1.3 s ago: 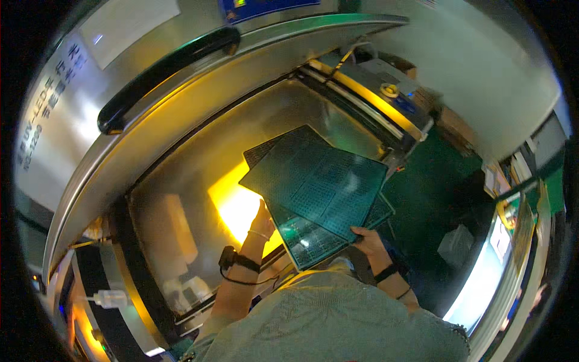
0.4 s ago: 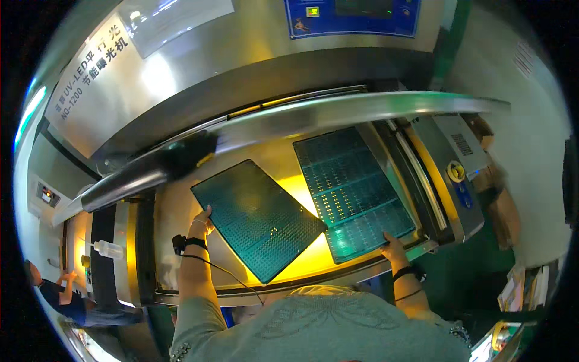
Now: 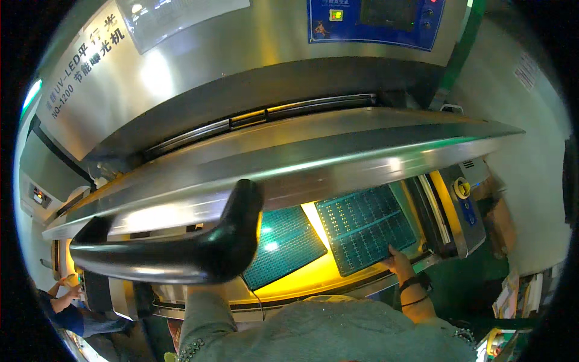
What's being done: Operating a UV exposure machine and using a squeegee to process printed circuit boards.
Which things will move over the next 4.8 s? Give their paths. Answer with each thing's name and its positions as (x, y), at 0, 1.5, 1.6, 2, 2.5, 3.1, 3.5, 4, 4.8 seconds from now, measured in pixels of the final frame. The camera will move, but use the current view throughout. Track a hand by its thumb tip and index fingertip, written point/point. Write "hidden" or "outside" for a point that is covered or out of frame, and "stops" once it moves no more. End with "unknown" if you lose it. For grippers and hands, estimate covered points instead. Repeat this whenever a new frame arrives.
green circuit board with dashed slot pattern: (364, 226) (343, 224) stops
green circuit board with fine dot pattern: (279, 243) (279, 217) stops
dark circuit board with striped bands: hidden hidden hidden hidden hidden (165, 330) (189, 240) (200, 233) (199, 232)
exposure machine lid with black handle: (280, 154) (280, 154) (280, 154) (280, 154) (241, 155) (189, 157) (195, 156) (227, 146) (224, 153)
left hand: (220, 215)/(217, 206) outside outside unknown

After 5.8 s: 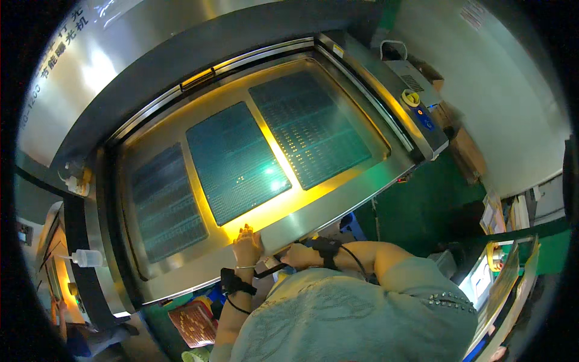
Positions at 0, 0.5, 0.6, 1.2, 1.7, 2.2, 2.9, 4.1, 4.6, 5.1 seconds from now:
exposure machine lid with black handle: (249, 167) (255, 165) (255, 164) (272, 152) (264, 151) (248, 166) stops
yellow squeegee: hidden hidden hidden hidden hidden hidden (359, 224) (380, 243) (398, 202) (331, 189)
left hand: (258, 235)/(250, 227) (260, 238)/(251, 227) (264, 240)/(254, 226) (266, 251)/(254, 228) (269, 251)/(256, 229) (274, 244)/(261, 223) (393, 243)/(387, 240) (416, 355)/(413, 343) (329, 253)/(337, 246) (297, 236)/(301, 228)
right hand: (291, 266)/(290, 262) (312, 246)/(312, 245) (334, 242)/(333, 239) (364, 202)/(366, 195) (357, 212)/(360, 201) (349, 220)/(357, 201) (363, 242)/(365, 232) (382, 274)/(383, 267) (409, 238)/(413, 227) (365, 170)/(357, 169)

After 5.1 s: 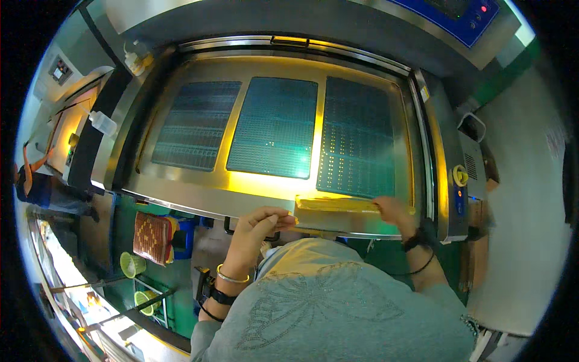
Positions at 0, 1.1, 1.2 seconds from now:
left hand: (277, 217)/(287, 213) (297, 207)/(297, 204) (295, 207)/(296, 204)
right hand: (379, 209)/(374, 204) (363, 213)/(357, 202) (363, 214)/(357, 202)

